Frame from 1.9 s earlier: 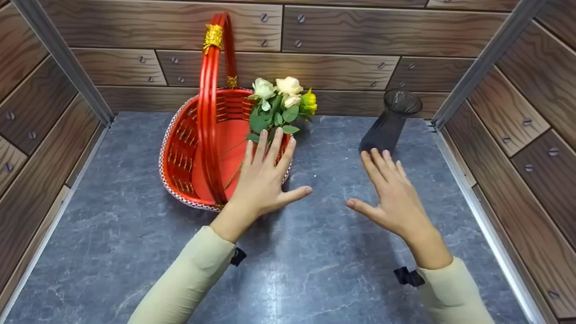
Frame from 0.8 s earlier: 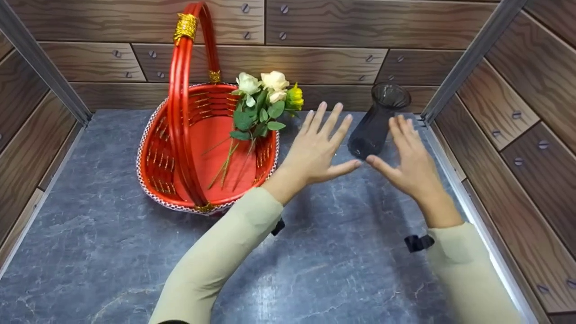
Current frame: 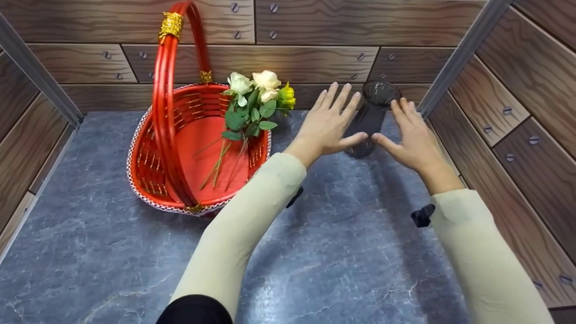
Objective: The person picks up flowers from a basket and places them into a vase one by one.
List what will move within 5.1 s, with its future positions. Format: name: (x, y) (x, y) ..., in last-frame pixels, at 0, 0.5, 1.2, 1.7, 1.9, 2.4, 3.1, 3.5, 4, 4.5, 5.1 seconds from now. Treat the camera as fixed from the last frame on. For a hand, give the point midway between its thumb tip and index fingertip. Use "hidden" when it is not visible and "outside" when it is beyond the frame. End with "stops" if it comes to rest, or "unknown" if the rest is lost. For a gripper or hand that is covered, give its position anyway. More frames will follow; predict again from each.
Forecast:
dark glass vase: (371, 120) (371, 120) (371, 120) (375, 128) (375, 128) (373, 124) (368, 128) (365, 126) (359, 129) (352, 133) (345, 136)
left hand: (369, 120) (376, 119) (386, 116) (386, 111) (386, 110) (380, 109) (380, 107) (375, 106) (370, 109) (363, 113) (355, 118)

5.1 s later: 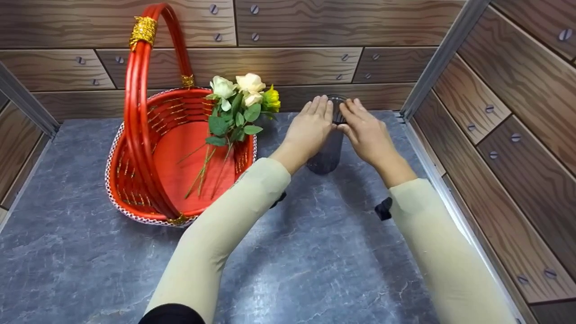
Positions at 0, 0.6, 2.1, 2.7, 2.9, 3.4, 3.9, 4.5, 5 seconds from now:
dark glass vase: (331, 140) (324, 145) (306, 154) (305, 152) (306, 152) (298, 151) stops
left hand: (341, 121) (331, 125) (312, 134) (313, 144) (310, 153) (284, 173) (228, 144) (132, 123) (125, 132)
right hand: (347, 121) (338, 126) (319, 136) stops

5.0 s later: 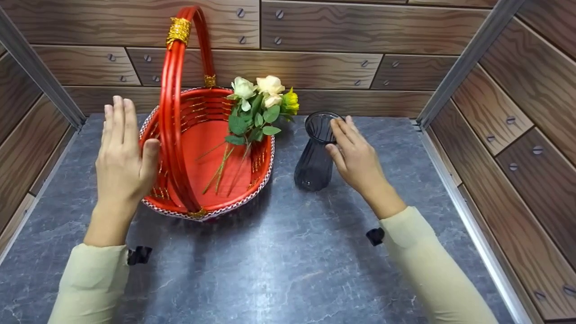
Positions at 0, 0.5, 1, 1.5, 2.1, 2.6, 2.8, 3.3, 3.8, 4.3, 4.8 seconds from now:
left hand: (156, 126) (165, 137) (172, 145) (173, 150) stops
right hand: (336, 138) (338, 138) (337, 138) (337, 138) (338, 138) (334, 141) (333, 140) (314, 141) (277, 154) (270, 150) (255, 152)

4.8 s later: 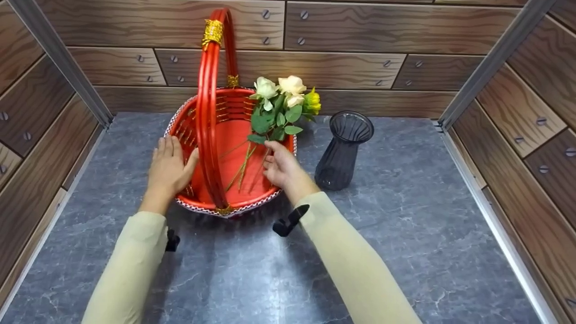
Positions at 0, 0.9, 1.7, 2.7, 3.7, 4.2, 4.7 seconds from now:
peach rose with leafy stem: (282, 121) (281, 120) (285, 114) (383, 60) (383, 56) (371, 67) (359, 79)
right hand: (277, 151) (274, 142) (276, 144) (357, 101) (368, 92) (358, 106) (354, 117)

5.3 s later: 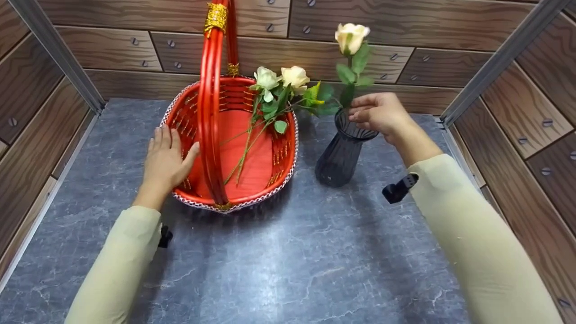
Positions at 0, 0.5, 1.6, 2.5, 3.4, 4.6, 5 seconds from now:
peach rose with leafy stem: (349, 88) (348, 109) stops
right hand: (358, 117) (369, 115) (296, 139) (268, 141) stops

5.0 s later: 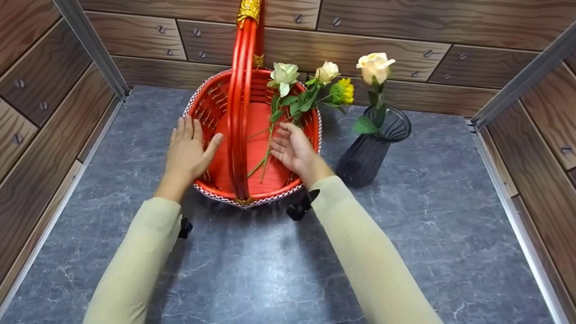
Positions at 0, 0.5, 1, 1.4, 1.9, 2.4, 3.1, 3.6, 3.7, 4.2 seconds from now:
white rose with stem: (276, 110) (275, 111) (269, 123) (270, 126) (273, 109) (280, 102) (292, 95) (304, 82) (307, 81) (326, 72)
right hand: (288, 133) (287, 133) (280, 137) (273, 142) (274, 138) (276, 136) (284, 129) (295, 122) (297, 121) (314, 117)

